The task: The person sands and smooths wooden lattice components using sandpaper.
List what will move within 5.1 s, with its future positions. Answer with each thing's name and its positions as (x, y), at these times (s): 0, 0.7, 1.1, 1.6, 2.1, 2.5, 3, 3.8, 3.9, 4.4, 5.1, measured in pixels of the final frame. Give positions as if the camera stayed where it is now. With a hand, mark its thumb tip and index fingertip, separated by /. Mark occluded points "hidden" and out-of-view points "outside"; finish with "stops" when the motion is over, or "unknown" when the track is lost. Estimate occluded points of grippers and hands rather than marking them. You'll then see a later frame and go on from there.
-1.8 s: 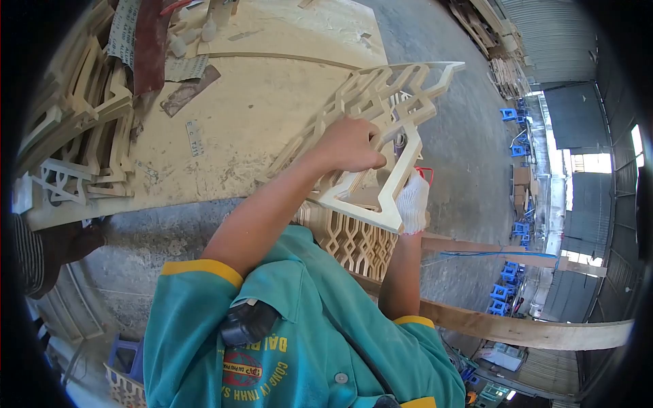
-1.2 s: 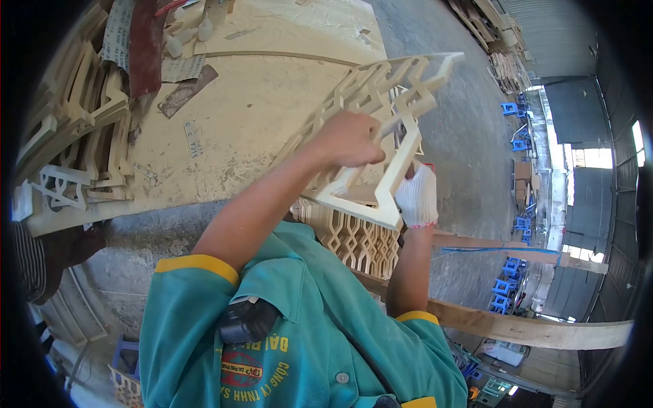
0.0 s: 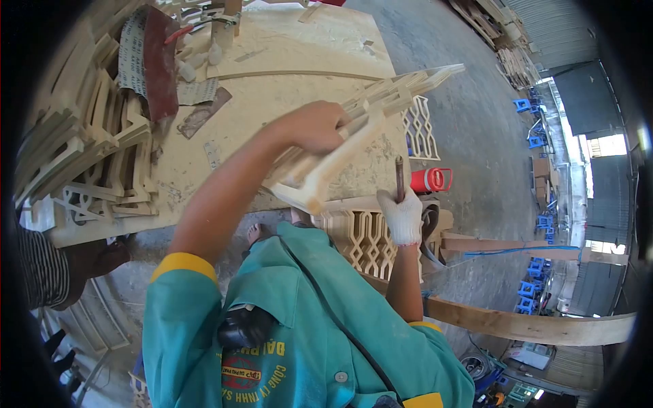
wooden lattice panel: (352, 128) (303, 104) (279, 83) (264, 90) (272, 93) (287, 100) (306, 70) (328, 88) (332, 89) (368, 98) (335, 89)
reddish-brown sandpaper stick: (400, 180) (423, 51) (357, 4) (360, 16) (367, 23) (366, 30) (368, 31) (406, 117) (411, 120) (424, 119) (411, 99)
left hand: (341, 150)/(339, 141) (262, 123)/(267, 109) (118, 117)/(122, 118) (297, 75)/(281, 64) (292, 78)/(287, 77) (372, 89)/(366, 83) (328, 74)/(276, 70) (301, 97)/(275, 77) (301, 99)/(276, 80) (341, 96)/(321, 83) (335, 86)/(317, 77)
right hand: (382, 192)/(393, 199) (383, 63)/(393, 66) (332, 23)/(340, 33) (334, 26)/(336, 30) (337, 34)/(343, 42) (354, 54)/(352, 47) (337, 53)/(346, 24) (412, 125)/(395, 114) (416, 125)/(398, 111) (422, 121)/(414, 111) (411, 104)/(410, 107)

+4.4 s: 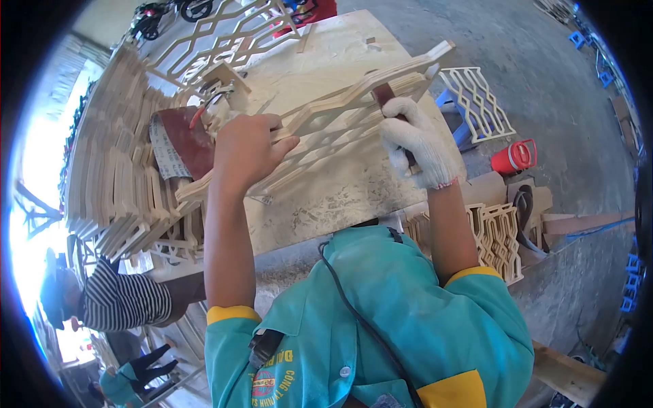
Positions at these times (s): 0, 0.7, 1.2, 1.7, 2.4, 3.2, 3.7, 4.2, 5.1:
wooden lattice panel: (326, 124) (301, 128) (319, 127) (349, 118) (327, 111) (335, 127) (335, 129) (335, 127) (333, 132)
reddish-brown sandpaper stick: (394, 117) (362, 106) (382, 112) (412, 116) (334, 163) (356, 151) (347, 161) (347, 164) (351, 149)
left hand: (293, 140)/(274, 136) (297, 126)/(283, 124) (312, 135)/(293, 122) (340, 141)/(341, 124) (341, 61)/(329, 72) (364, 88)/(348, 80) (352, 86)/(357, 83) (362, 80)/(364, 80) (356, 91)/(359, 85)
right hand: (385, 123)/(384, 112) (361, 113)/(367, 113) (381, 131)/(382, 127) (403, 132)/(402, 125) (357, 176)/(352, 163) (366, 174)/(373, 167) (365, 171)/(370, 170) (363, 174)/(370, 170) (359, 164)/(368, 158)

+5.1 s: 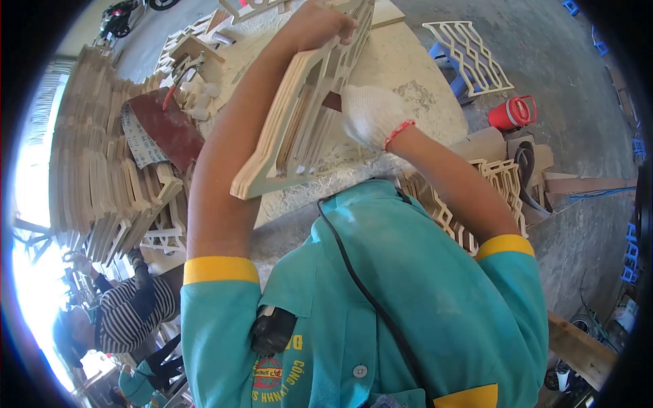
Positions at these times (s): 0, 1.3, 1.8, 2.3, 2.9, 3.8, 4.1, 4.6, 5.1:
wooden lattice panel: (314, 87) (340, 78) (314, 86) (318, 85) (312, 83) (316, 89) (316, 78) (318, 74) (320, 71)
reddish-brown sandpaper stick: (337, 103) (352, 127) (327, 139) (338, 119) (328, 129) (338, 123) (360, 118) outside outside
left hand: (336, 39)/(339, 34) (363, 33)/(370, 24) (328, 31)/(335, 32) (343, 30)/(340, 34) (348, 24)/(342, 35) (343, 28)/(348, 29) (340, 36)/(352, 17) (336, 31)/(344, 26) unknown
right hand: (347, 118)/(356, 111) (355, 146)/(368, 138) (345, 153)/(352, 144) (347, 142)/(358, 135) (346, 136)/(356, 129) (360, 133)/(371, 127) (384, 138)/(398, 128) outside/(325, 3) outside/(318, 2)

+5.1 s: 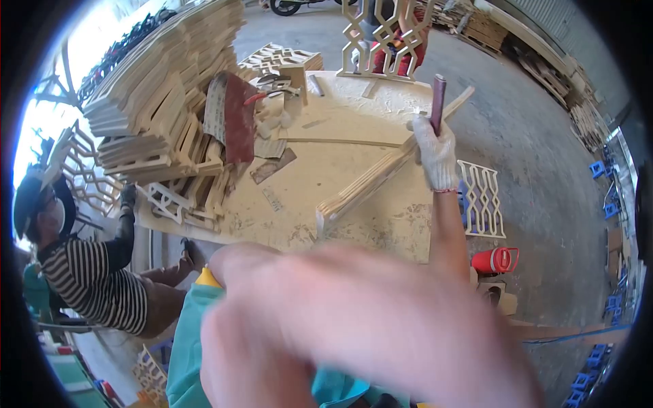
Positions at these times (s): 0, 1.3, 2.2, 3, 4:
wooden lattice panel: (388, 168) (383, 175) (389, 171) (392, 167) (374, 177)
reddish-brown sandpaper stick: (438, 105) (441, 107) (442, 110) (439, 109) (465, 115)
left hand: (309, 407)/(463, 389) outside outside outside/(378, 399) (398, 165)/(403, 145)
right hand: (417, 119)/(414, 123) (419, 117)/(416, 124) (419, 122)/(418, 127) (418, 119)/(419, 123) (440, 120)/(427, 127)

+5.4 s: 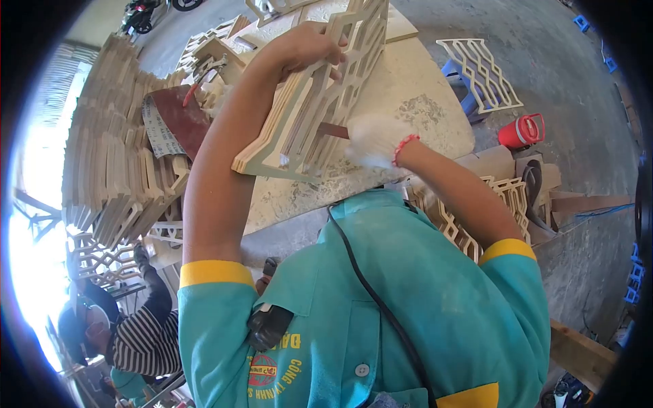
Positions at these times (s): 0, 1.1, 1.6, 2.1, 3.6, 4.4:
reddish-brown sandpaper stick: (338, 132) (342, 134) (352, 115) (353, 149) (345, 140) (351, 141)
left hand: (333, 60)/(340, 43) (343, 62)/(348, 47) (347, 58)/(350, 47) (324, 66)/(321, 54) (318, 59)/(321, 63) (318, 60)/(320, 66)
right hand: (356, 136)/(363, 134) (356, 141)/(358, 132) (362, 132)/(371, 129) (373, 157)/(380, 154) (354, 150)/(362, 148) (359, 153)/(369, 147)

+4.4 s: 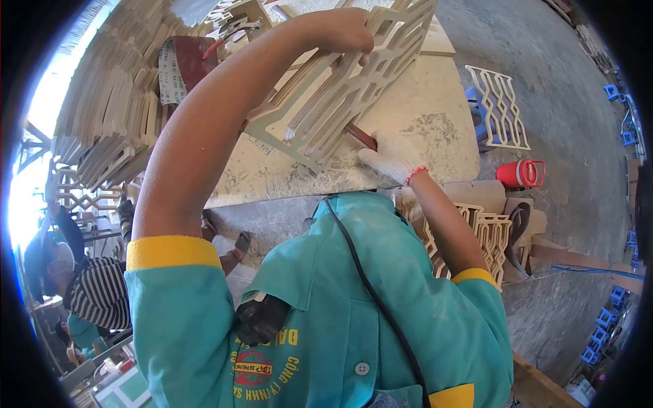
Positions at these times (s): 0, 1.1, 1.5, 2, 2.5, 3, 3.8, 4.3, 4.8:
reddish-brown sandpaper stick: (364, 138) (369, 126) (365, 135) (366, 124) (359, 137) (355, 132) (354, 129) (360, 120) (356, 125)
right hand: (369, 152)/(379, 149) (376, 145)/(385, 145) (378, 150)/(382, 151) (372, 143)/(379, 144) (359, 150)/(371, 147) (356, 139)/(369, 144) (362, 137)/(365, 133) (358, 130)/(363, 130) (355, 131)/(362, 130)

